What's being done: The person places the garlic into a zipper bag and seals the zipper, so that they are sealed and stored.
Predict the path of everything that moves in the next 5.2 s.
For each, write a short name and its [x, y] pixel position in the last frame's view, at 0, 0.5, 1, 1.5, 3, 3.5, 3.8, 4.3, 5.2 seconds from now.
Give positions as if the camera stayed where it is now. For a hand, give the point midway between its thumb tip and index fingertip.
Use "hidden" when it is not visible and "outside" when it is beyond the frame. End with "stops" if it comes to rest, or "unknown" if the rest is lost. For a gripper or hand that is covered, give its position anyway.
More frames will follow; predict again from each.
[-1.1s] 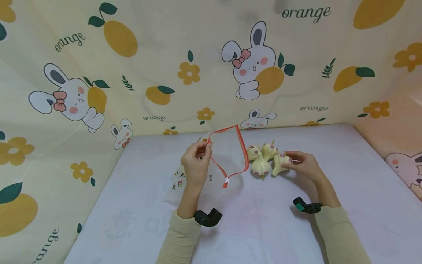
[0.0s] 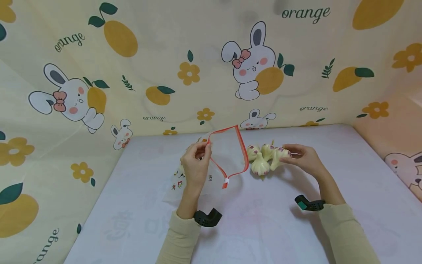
garlic bulb: [280, 156] [275, 151] [273, 149] [268, 146] [248, 148] [243, 150] [240, 152] [238, 154] [214, 169]
right hand: [286, 153] [280, 149] [277, 146] [273, 143] [254, 145] [249, 147] [246, 149] [245, 151] [252, 155]

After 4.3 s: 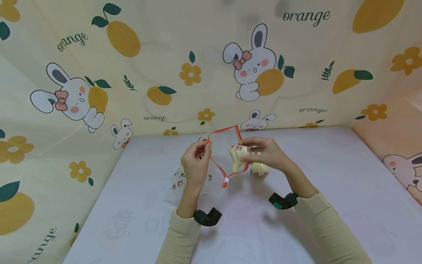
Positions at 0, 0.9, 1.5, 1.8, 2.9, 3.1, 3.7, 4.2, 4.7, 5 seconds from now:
garlic bulb: [239, 154] [215, 169] stops
right hand: [245, 151] [253, 155] [261, 157] [263, 158] [266, 159] [265, 160] [264, 163] [265, 164] stops

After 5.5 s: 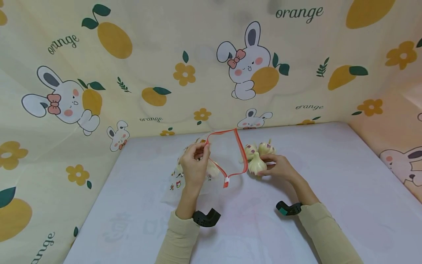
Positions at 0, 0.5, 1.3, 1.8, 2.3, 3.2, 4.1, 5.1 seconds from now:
garlic bulb: [257, 165] [258, 164] [260, 160] [261, 156] [260, 153] [257, 149] [249, 149] [241, 153]
right hand: [263, 166] [264, 165] [265, 161] [267, 158] [267, 154] [264, 150] [257, 150] [249, 155]

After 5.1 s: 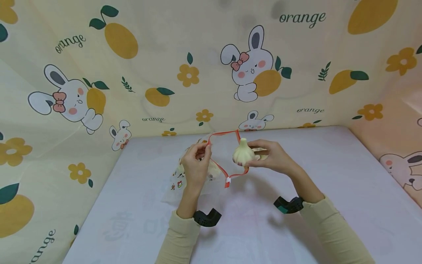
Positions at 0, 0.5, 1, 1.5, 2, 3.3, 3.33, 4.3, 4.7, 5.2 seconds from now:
garlic bulb: [243, 154] [240, 156] [235, 157] [221, 164] stops
right hand: [251, 156] [247, 158] [243, 158] [240, 159] [248, 158] [261, 154] [261, 154] [270, 145] [274, 143] [276, 143]

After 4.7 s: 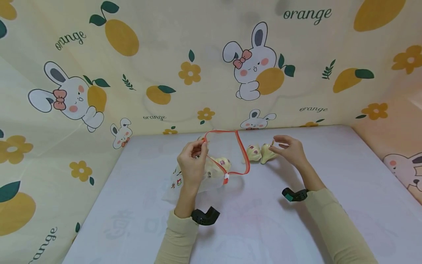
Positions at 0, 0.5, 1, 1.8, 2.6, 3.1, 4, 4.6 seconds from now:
garlic bulb: [268, 152] [268, 152] [268, 152] [269, 151] [269, 150] [269, 148] [267, 143] [264, 142]

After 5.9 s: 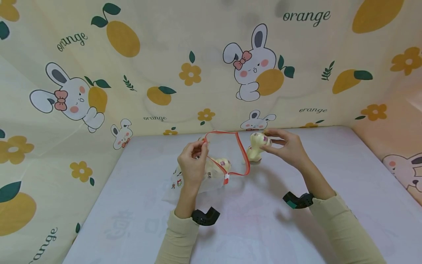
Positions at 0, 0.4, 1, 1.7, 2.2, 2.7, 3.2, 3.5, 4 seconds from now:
garlic bulb: [258, 141] [255, 142] [250, 145] [244, 148] [240, 149] [234, 149] [230, 149] [226, 151] [215, 164]
right hand: [267, 139] [264, 140] [258, 144] [252, 147] [249, 148] [242, 149] [236, 149] [234, 147] [240, 150]

